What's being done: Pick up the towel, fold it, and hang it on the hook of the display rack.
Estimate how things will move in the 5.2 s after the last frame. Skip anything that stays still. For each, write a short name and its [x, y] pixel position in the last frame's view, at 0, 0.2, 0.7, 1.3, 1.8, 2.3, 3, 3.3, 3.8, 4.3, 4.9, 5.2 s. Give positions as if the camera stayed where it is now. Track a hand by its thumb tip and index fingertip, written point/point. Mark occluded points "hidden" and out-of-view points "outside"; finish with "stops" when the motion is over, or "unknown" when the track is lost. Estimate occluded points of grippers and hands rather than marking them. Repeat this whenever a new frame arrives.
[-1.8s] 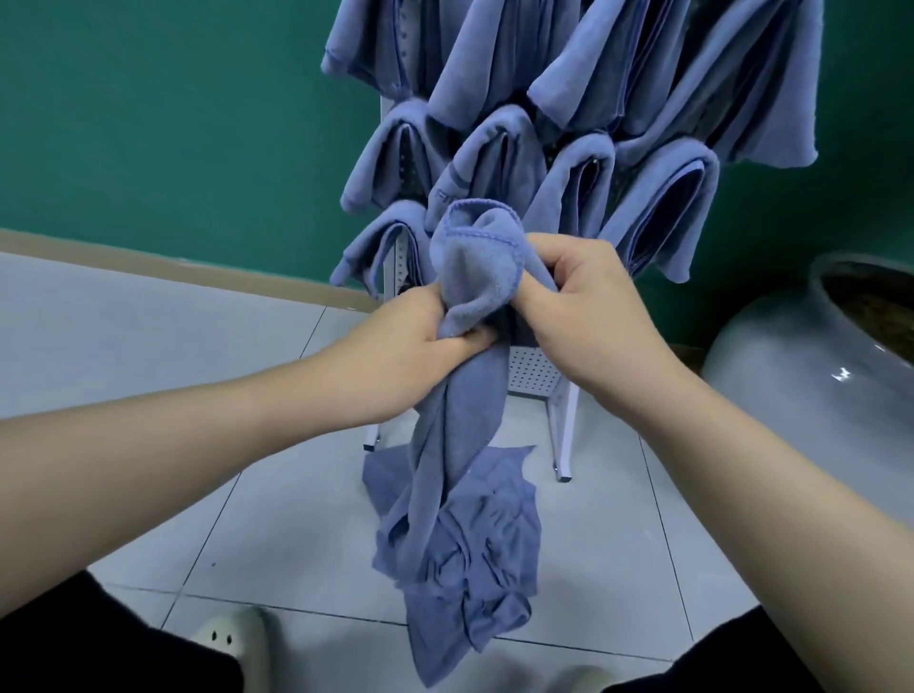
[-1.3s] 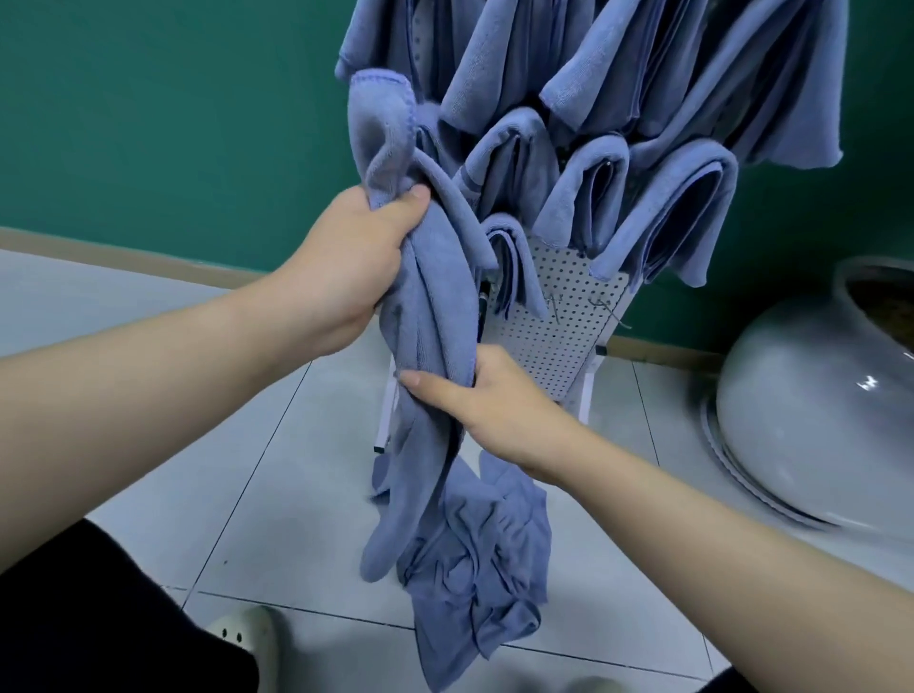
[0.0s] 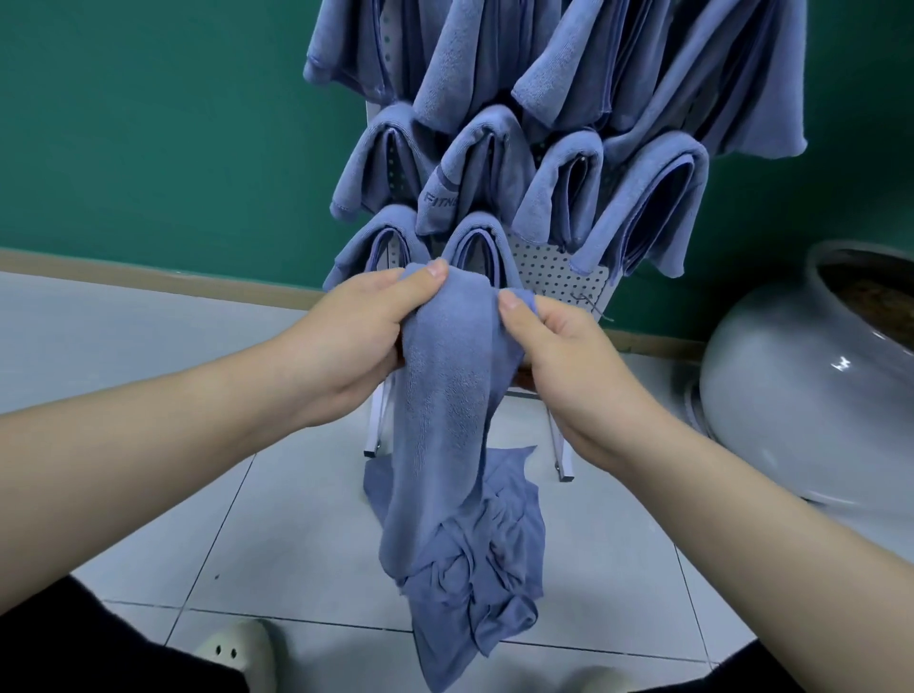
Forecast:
blue microfiber towel: [446, 400] [461, 370] [495, 365] [505, 343] [503, 345] [512, 346] [456, 353] [452, 330] [456, 309] [460, 386] [439, 386] [428, 429]
left hand: [440, 268]/[477, 293] [414, 244]/[449, 266] [441, 317]/[420, 292] [359, 276]/[368, 288] [416, 290]/[417, 296] [357, 276]/[375, 294] [331, 240]/[349, 246] [320, 215]/[331, 230] [301, 186]/[314, 180] [329, 270]/[329, 275] [371, 283]/[365, 298] [446, 325]/[436, 341]
right hand: [506, 296]/[477, 334] [550, 267]/[503, 282] [631, 211]/[576, 239] [674, 194]/[611, 226] [689, 191]/[633, 211] [692, 194]/[639, 214] [613, 259]/[601, 282] [620, 237]/[610, 272] [634, 228]/[622, 223] [586, 306]/[577, 304] [523, 314]/[511, 318] [481, 336]/[455, 337]

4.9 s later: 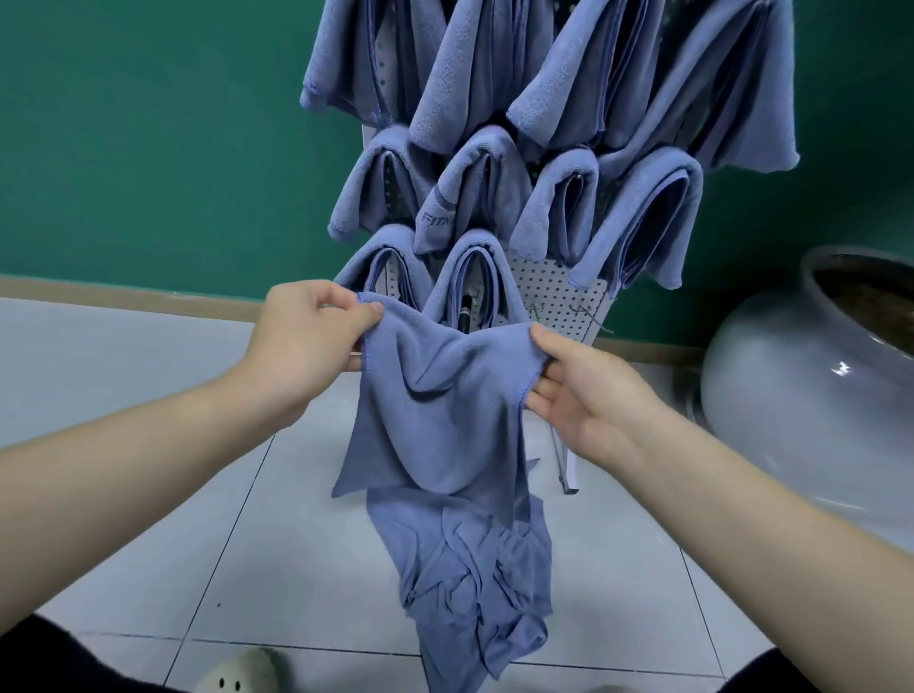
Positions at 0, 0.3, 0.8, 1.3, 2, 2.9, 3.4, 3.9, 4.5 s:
blue microfiber towel: [443, 407] [434, 453] [450, 444] [451, 456] [445, 457] [506, 405] [542, 394] [552, 380] [450, 383]
left hand: [372, 306]/[366, 322] [449, 347]/[439, 364] [462, 363]/[466, 370] [471, 360]/[499, 361] [457, 425]/[439, 411] [447, 316]/[472, 285] [462, 355]/[508, 350] [465, 334]/[418, 355] [438, 338]/[430, 322]
right hand: [525, 332]/[513, 337] [484, 357]/[458, 358] [486, 368]/[451, 366] [494, 353]/[454, 360] [497, 313]/[522, 378] [542, 280]/[526, 296] [572, 265]/[560, 291] [583, 255]/[600, 316] [516, 296]/[489, 313]

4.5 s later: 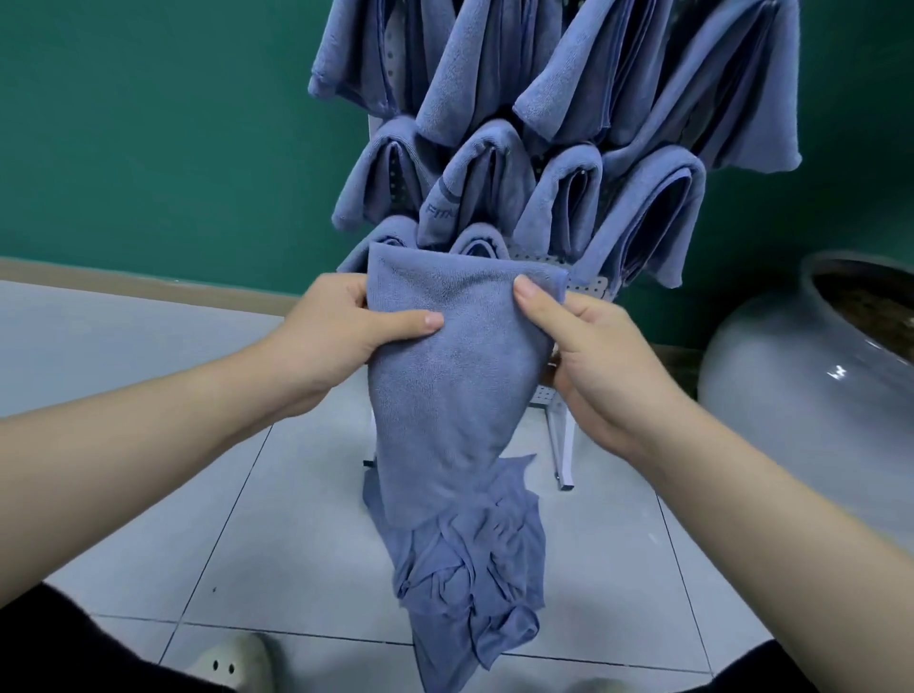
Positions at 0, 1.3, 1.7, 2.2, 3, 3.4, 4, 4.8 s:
blue microfiber towel: [450, 372] [457, 370] [449, 386] [512, 269] [560, 316] [530, 333] [459, 375] [464, 380]
left hand: [440, 326]/[432, 311] [485, 310]/[458, 296] [481, 337]/[482, 320] [485, 375]/[484, 358] [485, 449]/[493, 399] [514, 391]/[514, 351] [480, 342]/[498, 325] [456, 331]/[477, 331]
right hand: [518, 286]/[490, 303] [494, 279]/[495, 343] [485, 275]/[464, 268] [611, 122]/[554, 127] [662, 188]/[628, 189] [628, 217]/[596, 220] [591, 295]/[583, 298] [516, 345]/[492, 273]

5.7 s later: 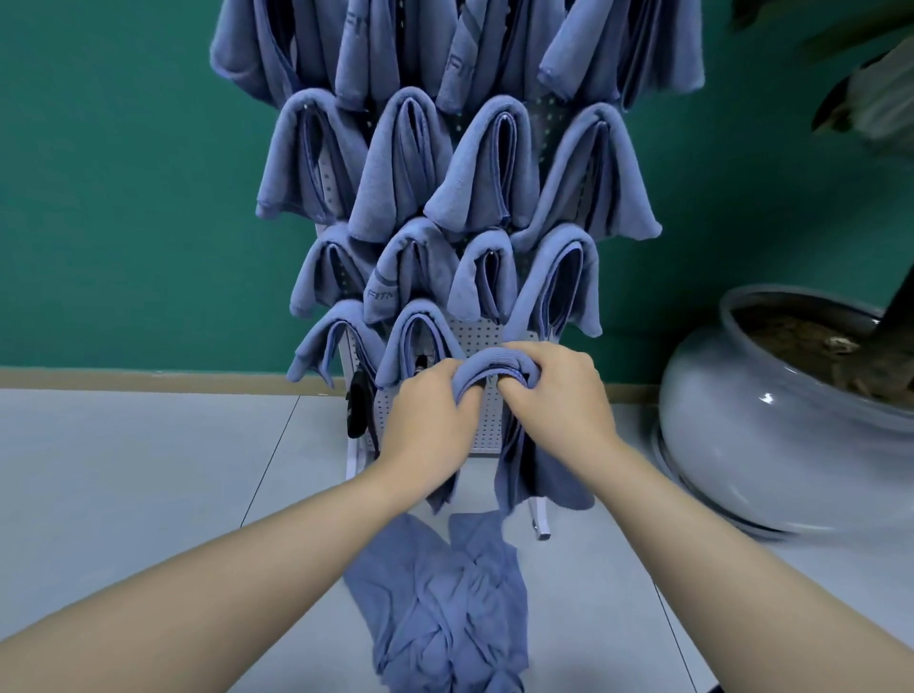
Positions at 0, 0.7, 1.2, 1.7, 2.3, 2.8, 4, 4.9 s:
blue microfiber towel: [496, 372] [513, 294] [502, 302] [492, 321] [491, 327] [491, 333] [475, 351] [475, 351]
blue microfiber towel: [428, 603] [428, 603] [428, 603] [428, 603] [428, 603] [428, 603] [423, 602] [420, 409]
left hand: [471, 381]/[475, 398] [481, 301]/[488, 311] [472, 310]/[476, 323] [461, 342]/[473, 347] [473, 330]/[478, 309] [467, 329]/[480, 312] [422, 588]/[402, 589] [446, 375]/[433, 357]
right hand: [514, 378]/[493, 376] [539, 307]/[522, 304] [523, 323]/[503, 306] [507, 333]/[491, 317] [516, 347]/[499, 314] [512, 357]/[493, 319] [455, 591]/[464, 589] [437, 301]/[441, 318]

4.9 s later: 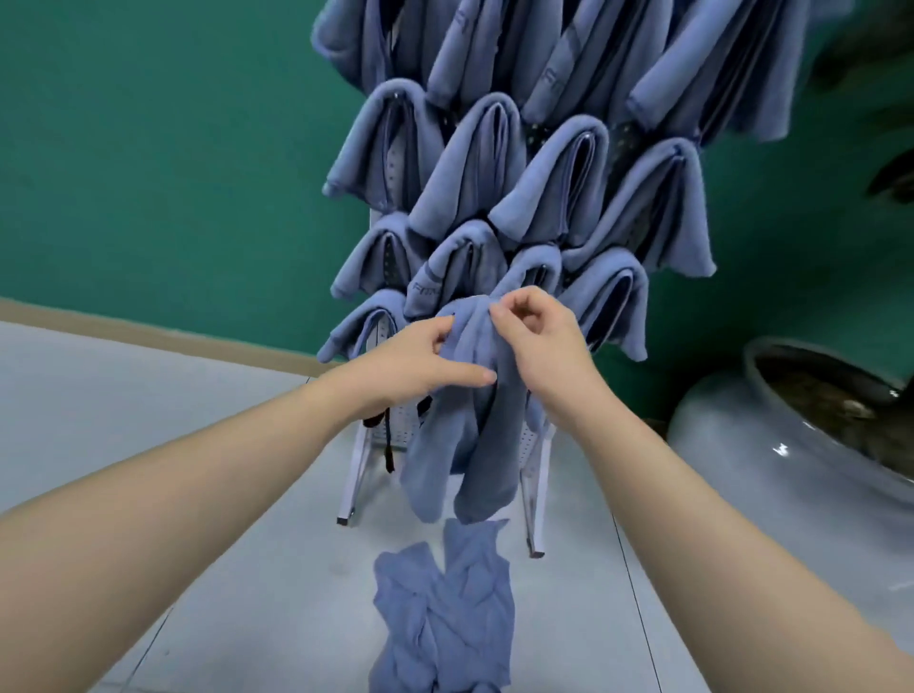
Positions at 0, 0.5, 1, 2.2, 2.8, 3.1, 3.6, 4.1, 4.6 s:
blue microfiber towel: [464, 407] [425, 462] [395, 495] [407, 516] [426, 517] [423, 468] [414, 433] [447, 431] [450, 392]
left hand: [496, 377]/[479, 358] [457, 359]/[450, 359] [428, 411]/[437, 426] [411, 506]/[401, 491] [466, 513]/[461, 487] [453, 423]/[466, 416] [448, 396]/[454, 400] [407, 346]/[434, 355] [344, 301]/[368, 307]
right hand: [497, 304]/[498, 321] [500, 340]/[503, 348] [446, 435]/[461, 452] [444, 496]/[430, 486] [450, 470]/[430, 450] [474, 406]/[491, 411] [448, 405]/[464, 459] [527, 353]/[510, 374] [599, 328]/[572, 340]

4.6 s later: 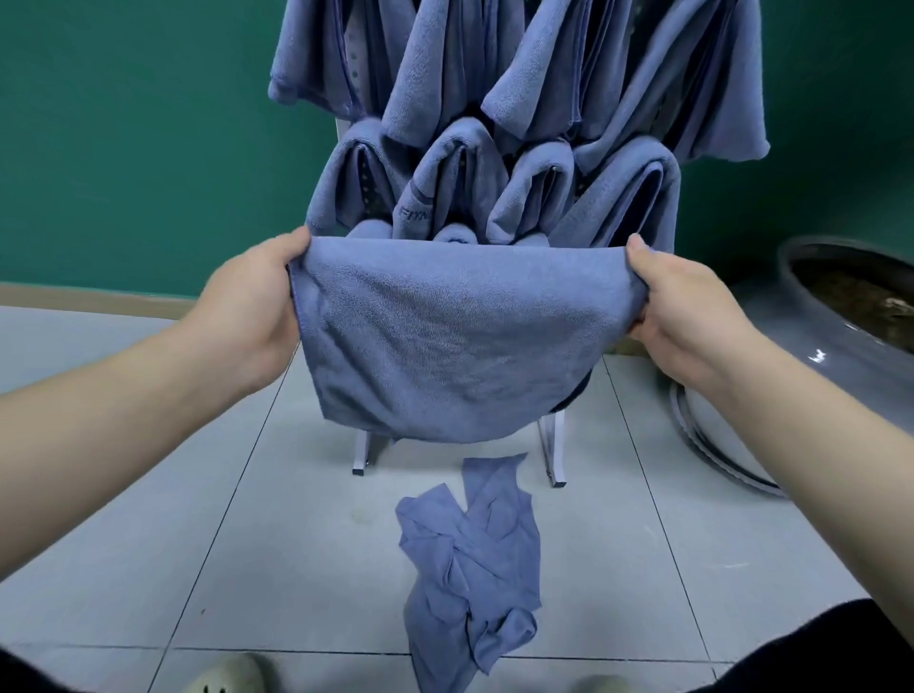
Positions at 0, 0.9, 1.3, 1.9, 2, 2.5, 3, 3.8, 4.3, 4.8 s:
blue microfiber towel: [457, 332] [466, 352] [465, 338] [469, 346] [475, 370] [437, 375] [434, 432] [428, 427] [463, 393] [445, 375]
left hand: [314, 234]/[346, 240] [319, 248]/[343, 262] [319, 261]/[330, 251] [297, 243]/[295, 229] [306, 273]/[311, 278] [333, 280]/[329, 291] [430, 324]/[433, 335] [456, 337]/[427, 320] [434, 365]/[389, 371] [351, 230]/[374, 250]
right hand: [628, 237]/[595, 257] [611, 244]/[597, 267] [644, 212]/[619, 237] [633, 217]/[622, 228] [607, 261]/[588, 261] [535, 319]/[529, 323] [446, 330]/[472, 376] [444, 317]/[446, 365] [533, 270]/[543, 321] [500, 274]/[474, 285]

